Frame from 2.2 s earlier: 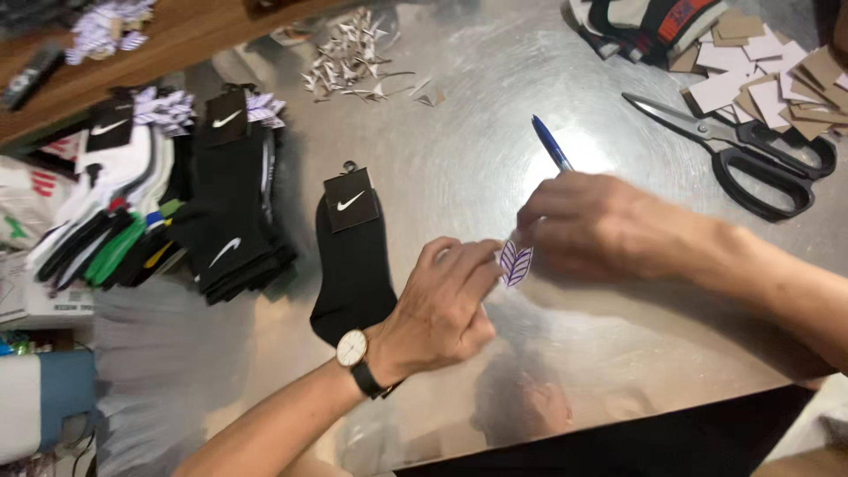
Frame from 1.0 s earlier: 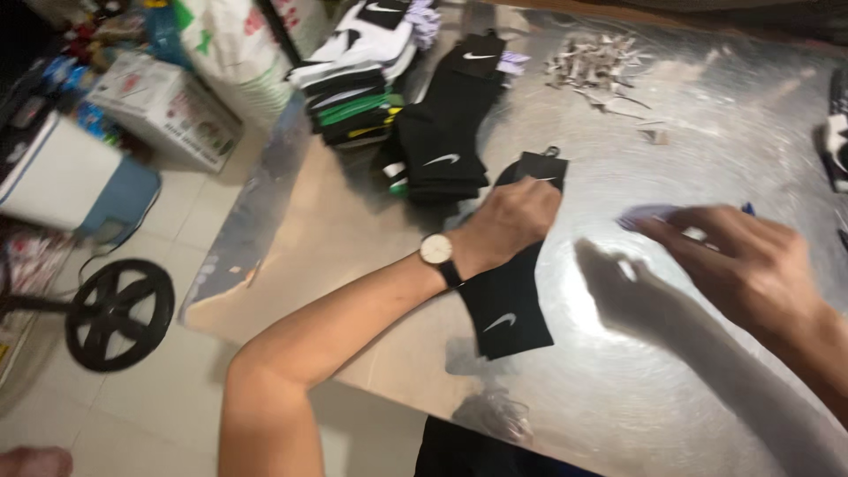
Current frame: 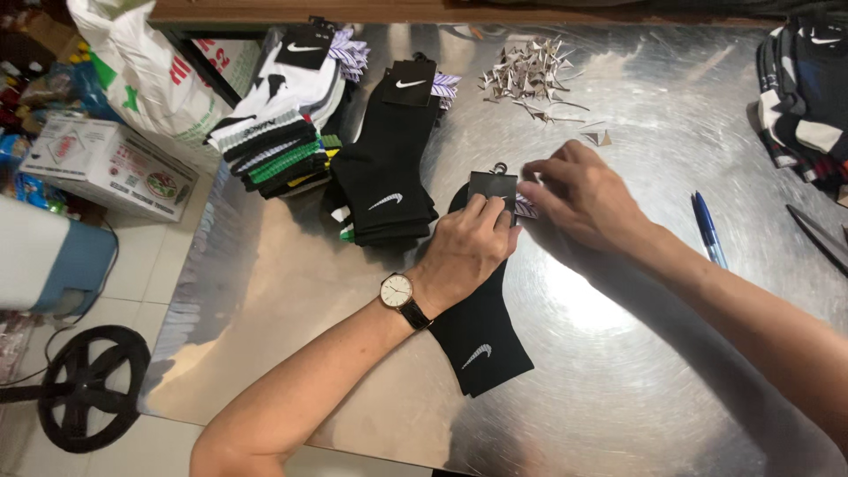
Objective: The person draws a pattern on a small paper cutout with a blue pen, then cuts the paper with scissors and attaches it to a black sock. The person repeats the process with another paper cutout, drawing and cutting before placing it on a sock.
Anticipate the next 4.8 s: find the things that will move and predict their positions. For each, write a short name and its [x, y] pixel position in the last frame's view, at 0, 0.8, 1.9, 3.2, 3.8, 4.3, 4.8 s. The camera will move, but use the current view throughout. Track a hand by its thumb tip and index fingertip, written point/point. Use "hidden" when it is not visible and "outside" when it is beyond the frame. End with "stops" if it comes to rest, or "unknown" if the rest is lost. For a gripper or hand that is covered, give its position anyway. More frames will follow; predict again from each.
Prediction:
purple-patterned paper leaf: [525, 207] [551, 38] [467, 99] stops
black sock with white swoosh: [478, 302] [455, 136] [416, 160] stops
dark sock with blue swoosh and orange cuff: [811, 93] [811, 93] [820, 122] [669, 235] [526, 267] [534, 270] [499, 260]
left hand: [513, 231]/[497, 222] [437, 208]/[437, 179] [449, 314]/[449, 288] [476, 299]/[480, 267] [566, 325]/[551, 236] [567, 345]/[564, 254] [606, 332]/[620, 269]
right hand: [528, 192]/[530, 171] outside [826, 164]/[835, 164] [708, 323]/[711, 259] [834, 235]/outside [780, 198]/[791, 185] unknown

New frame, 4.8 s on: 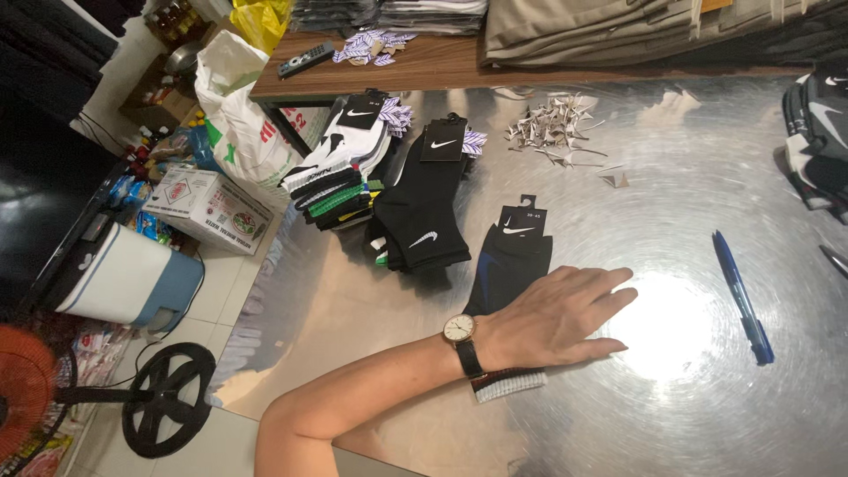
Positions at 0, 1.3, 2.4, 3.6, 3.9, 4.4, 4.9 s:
small white paper card: hidden [654, 320] [655, 335] [656, 342] [649, 329] [641, 297] [634, 315]
dark-handled scissors: [836, 261] [836, 261] [836, 261] [836, 261] [836, 261] outside [760, 329]
left hand: [618, 356]/[629, 293] [650, 331]/[654, 297] [640, 333]/[650, 329] [656, 332]/[660, 326] [638, 317]/[646, 312] [635, 301]/[645, 282] [638, 310]/[643, 305]

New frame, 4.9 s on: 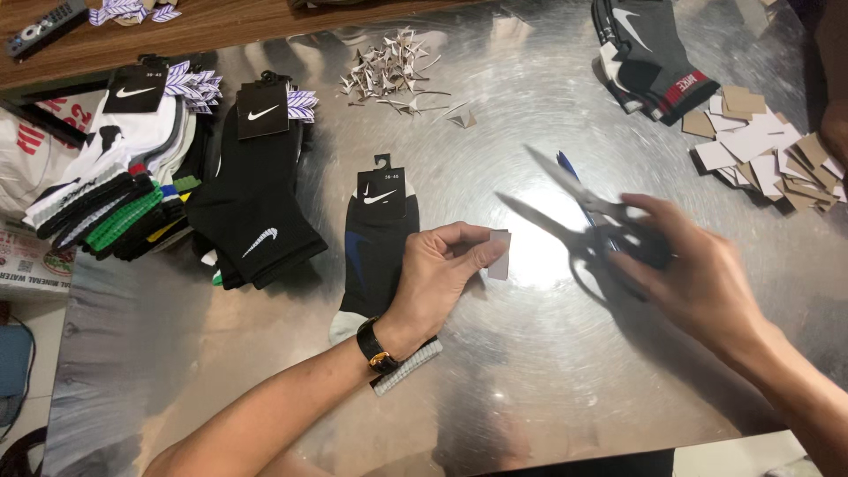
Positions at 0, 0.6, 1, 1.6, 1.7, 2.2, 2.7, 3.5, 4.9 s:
small white paper card: [498, 253] [489, 203] [535, 90] [530, 110] [530, 110] [534, 113] [536, 116] [537, 125] [545, 137]
dark-handled scissors: [596, 232] [625, 219] [589, 185] [553, 184] [553, 185] [558, 187] [560, 192] [562, 192] [572, 191]
left hand: [500, 248]/[504, 241] [487, 206]/[489, 176] [529, 98]/[522, 71] [525, 116]/[522, 98] [526, 116]/[524, 97] [530, 118]/[528, 98] [531, 123]/[531, 102] [535, 130]/[534, 113] [537, 138]/[542, 123]
right hand: [627, 262]/[632, 207] [617, 251]/[599, 213] [593, 229]/[533, 185] [545, 235]/[527, 196] [546, 234]/[528, 198] [558, 234]/[528, 204] [557, 235]/[531, 217] [543, 222]/[542, 221] [568, 222]/[538, 211]

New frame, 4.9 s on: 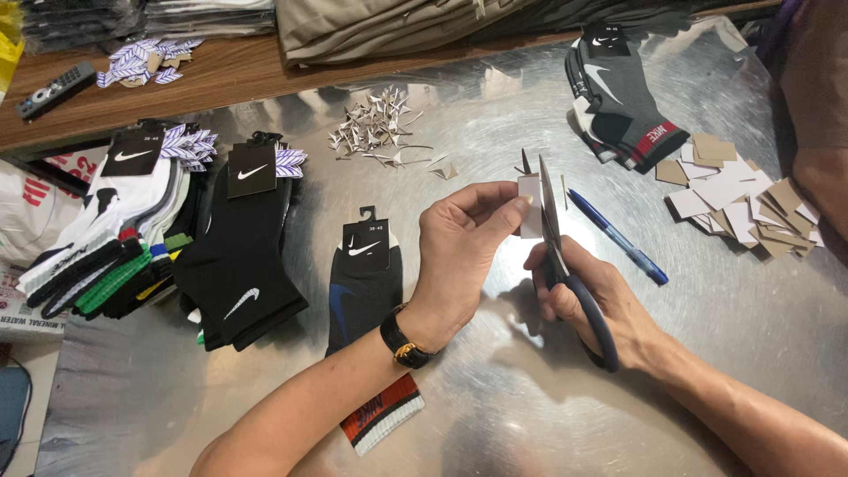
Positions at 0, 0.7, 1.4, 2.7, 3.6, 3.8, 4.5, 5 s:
small white paper card: [530, 205] [511, 195] [504, 201] [549, 242] [522, 207] stops
dark-handled scissors: [556, 261] [557, 255] [559, 258] [632, 215] [563, 262] [562, 261] [565, 263] [569, 263]
left hand: [522, 207]/[527, 191] [517, 204]/[525, 174] [525, 218]/[542, 182] [545, 261]/[559, 239] [518, 214]/[523, 212] stops
right hand: [555, 290]/[529, 271] [560, 285]/[531, 269] [569, 285]/[529, 276] [582, 245]/[585, 214] [572, 299]/[530, 262] [565, 296]/[528, 263] [568, 295]/[532, 278] [585, 299]/[533, 269]

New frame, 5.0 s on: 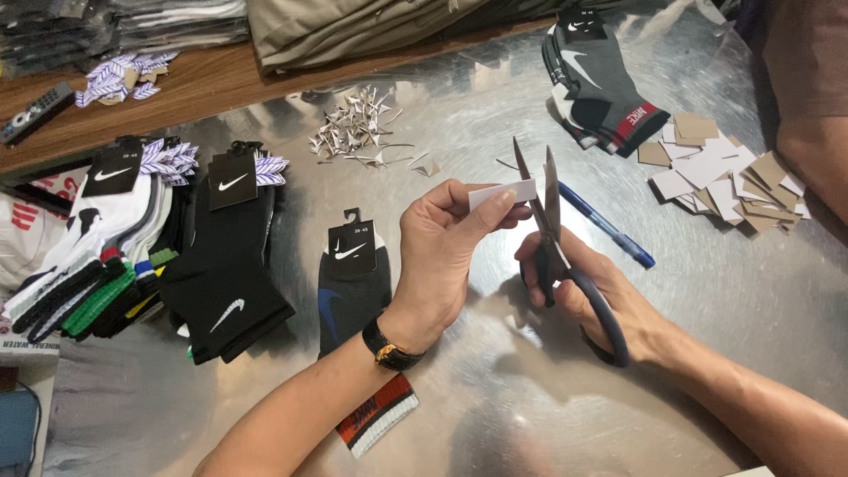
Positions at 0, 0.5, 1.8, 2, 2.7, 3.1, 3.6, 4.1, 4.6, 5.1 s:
small white paper card: [502, 195] [507, 198] [504, 199] [502, 197] [498, 197] [492, 196] [485, 193] [482, 189] [489, 193] [545, 251]
dark-handled scissors: [554, 250] [552, 250] [552, 250] [550, 249] [547, 246] [549, 250] [556, 251] [557, 251] [575, 229] [603, 204]
left hand: [503, 201]/[505, 196] [507, 205]/[509, 200] [504, 206]/[505, 204] [503, 204]/[506, 200] [499, 203]/[502, 198] [493, 203]/[495, 199] [485, 198]/[482, 196] [485, 196]/[487, 189] [493, 203]/[495, 193] [537, 270]/[554, 248]
right hand: [569, 288]/[520, 257] [561, 286]/[521, 260] [568, 288]/[523, 270] [565, 285]/[521, 270] [562, 280]/[523, 268] [564, 280]/[533, 275] [566, 283]/[546, 280] [566, 288]/[552, 281] [579, 262]/[554, 252] [560, 251]/[563, 216]

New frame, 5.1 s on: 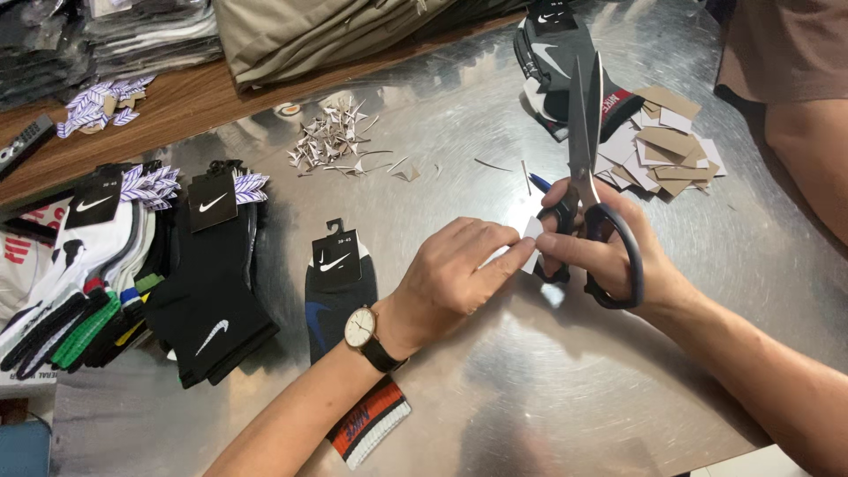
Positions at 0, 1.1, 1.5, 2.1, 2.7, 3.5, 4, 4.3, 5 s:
small white paper card: [529, 242] [481, 192] [478, 191] [475, 191] [471, 190] [473, 194] [471, 196] [495, 231] [522, 231]
dark-handled scissors: [586, 192] [528, 245] [527, 243] [527, 243] [536, 240] [555, 241] [563, 243] [596, 216] [583, 224]
left hand: [520, 263]/[535, 240] [475, 200]/[481, 193] [475, 198]/[479, 193] [473, 198]/[477, 194] [468, 193]/[471, 187] [477, 201]/[474, 193] [474, 202]/[473, 198] [499, 226]/[498, 230] [527, 248]/[524, 227]
right hand: [544, 242]/[547, 206] [532, 282]/[502, 251] [527, 279]/[504, 257] [533, 278]/[513, 265] [546, 280]/[531, 268] [563, 287]/[555, 270] [567, 279]/[561, 264] [543, 266]/[550, 205] [547, 250]/[551, 219]

